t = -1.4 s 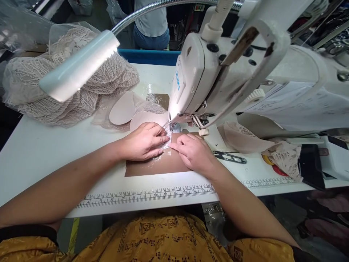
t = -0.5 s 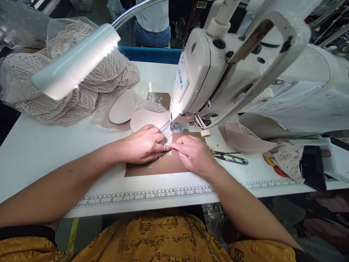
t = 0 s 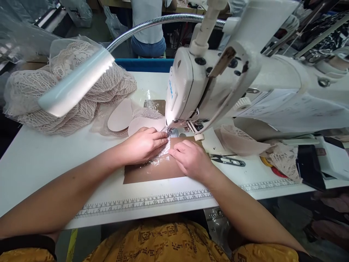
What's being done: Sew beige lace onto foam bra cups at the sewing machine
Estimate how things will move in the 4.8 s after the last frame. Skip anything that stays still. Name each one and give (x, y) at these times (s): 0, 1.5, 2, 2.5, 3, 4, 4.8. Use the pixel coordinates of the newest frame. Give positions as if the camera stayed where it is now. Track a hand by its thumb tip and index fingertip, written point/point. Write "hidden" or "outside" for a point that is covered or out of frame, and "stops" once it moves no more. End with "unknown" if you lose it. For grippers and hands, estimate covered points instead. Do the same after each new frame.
foam bra cup with beige lace: (147, 127) (146, 119) (145, 119) (140, 140) (141, 140) (141, 138) (142, 131)
left hand: (164, 148)/(169, 142) (161, 141)/(167, 134) (160, 141)/(163, 132) (167, 155)/(166, 147) (162, 164)/(161, 157) (169, 156)/(169, 145) (168, 152)/(168, 140)
right hand: (176, 153)/(170, 155) (178, 146)/(170, 140) (178, 146)/(170, 140) (179, 145)/(173, 141) (180, 146)/(171, 144) (171, 157)/(174, 162) (172, 153)/(170, 153)

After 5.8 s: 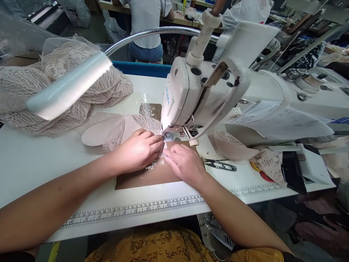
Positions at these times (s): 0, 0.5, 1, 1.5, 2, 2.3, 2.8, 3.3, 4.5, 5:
foam bra cup with beige lace: (136, 130) (134, 127) (129, 124) (118, 129) (124, 172) (125, 178) (127, 177) (128, 175) (131, 178) (133, 189)
black thread snips: (219, 165) (219, 165) (219, 165) (219, 165) (213, 162) (210, 156) (189, 186) (176, 171) (181, 169) (183, 158)
left hand: (159, 151)/(162, 146) (154, 143)/(161, 138) (154, 143)/(158, 133) (141, 142)/(147, 143) (139, 205)/(149, 200) (156, 224)/(159, 198) (158, 225)/(163, 202) (157, 222)/(163, 201) (135, 160)/(136, 137) (144, 167)/(153, 150)
right hand: (167, 156)/(164, 154) (165, 154)/(162, 147) (165, 153)/(161, 146) (176, 159)/(168, 152) (221, 168)/(213, 158) (218, 167)/(211, 153) (189, 186)/(175, 178) (183, 172)/(163, 166) (176, 168)/(167, 165) (175, 158)/(168, 159)

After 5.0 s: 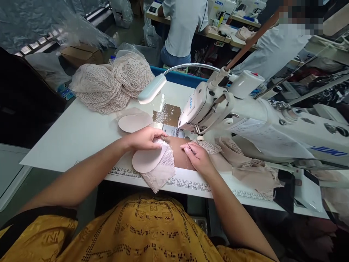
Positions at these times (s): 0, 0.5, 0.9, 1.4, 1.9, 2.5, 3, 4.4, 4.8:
foam bra cup with beige lace: (151, 160) (158, 162) (157, 158) (156, 160) (156, 162) (161, 166) (161, 171) (160, 171) (181, 172)
foam bra cup with beige lace: (134, 122) (134, 122) (134, 122) (134, 122) (134, 122) (134, 122) (134, 122) (137, 126) (144, 149)
black thread snips: (190, 150) (181, 140) (174, 142) (172, 143) (169, 143) (177, 144) (174, 151) (163, 151) (185, 144)
left hand: (162, 147)/(169, 138) (170, 149)/(168, 148) (169, 143)/(169, 145) (170, 145)/(165, 151) (171, 148)/(157, 149) (158, 148)/(165, 142) (165, 152)/(163, 152) (154, 125)/(155, 119) (157, 129)/(151, 134)
right hand: (184, 148)/(179, 148) (173, 141)/(170, 140) (175, 144)/(170, 141) (171, 145)/(168, 143) (170, 145)/(167, 145) (168, 150)/(170, 148) (167, 152)/(168, 152) (161, 162)/(152, 158) (177, 148)/(175, 144)

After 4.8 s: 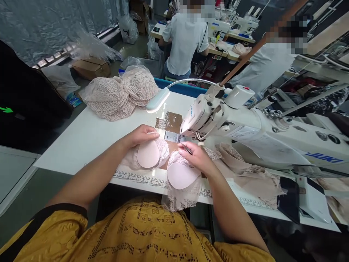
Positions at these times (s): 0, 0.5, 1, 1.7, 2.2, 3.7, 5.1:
foam bra cup with beige lace: (183, 177) (179, 175) (181, 173) (180, 174) (179, 177) (179, 176) (146, 129)
foam bra cup with beige lace: (148, 154) (148, 161) (151, 167) (153, 169) (143, 161) (147, 166) (132, 135)
black thread snips: (187, 150) (172, 147) (176, 146) (174, 143) (172, 145) (167, 147) (149, 130)
left hand: (160, 135)/(155, 140) (164, 149)/(167, 139) (166, 149)/(166, 151) (168, 150)/(166, 153) (154, 145)/(152, 146) (166, 150)/(162, 153) (113, 119)/(119, 119)
right hand: (179, 154)/(177, 149) (166, 147)/(169, 153) (173, 147)/(170, 145) (168, 146)/(167, 142) (167, 147)/(165, 151) (166, 149)/(166, 148) (146, 131)/(139, 127)

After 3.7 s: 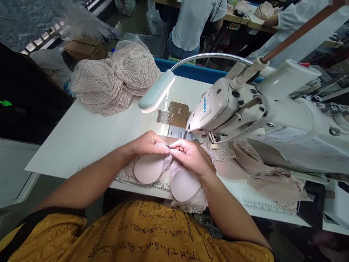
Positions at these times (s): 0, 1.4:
foam bra cup with beige lace: (185, 184) (143, 129)
foam bra cup with beige lace: (148, 168) (118, 135)
black thread snips: (171, 148) (147, 131)
left hand: (170, 152)/(165, 155) (99, 119)/(108, 117)
right hand: (170, 150)/(169, 149) (144, 133)/(135, 127)

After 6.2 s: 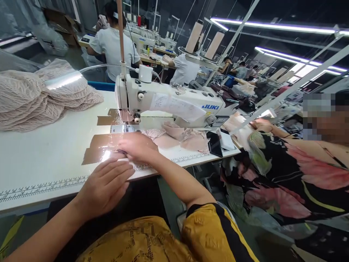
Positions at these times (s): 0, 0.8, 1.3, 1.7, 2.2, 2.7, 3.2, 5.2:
beige lace and mesh piece: (188, 138) (182, 127) (176, 126) (158, 146) (55, 184) (19, 158) outside (8, 146)
beige lace and mesh piece: hidden hidden (201, 143) (188, 139) (169, 127) (174, 143) (174, 143) (170, 142)
left hand: (123, 179)/(136, 170) (131, 177)/(140, 174) (162, 136)/(166, 145) (153, 145)/(153, 147) (43, 151)/(60, 153) (32, 143)/(46, 140) (42, 161)/(58, 147) (116, 156)/(117, 141)
right hand: (124, 150)/(124, 148) (176, 136)/(176, 130) (172, 136)/(174, 133) (168, 136)/(165, 132) (167, 130)/(166, 132) (126, 152)/(122, 148) (81, 142)/(77, 146) (167, 136)/(173, 131)

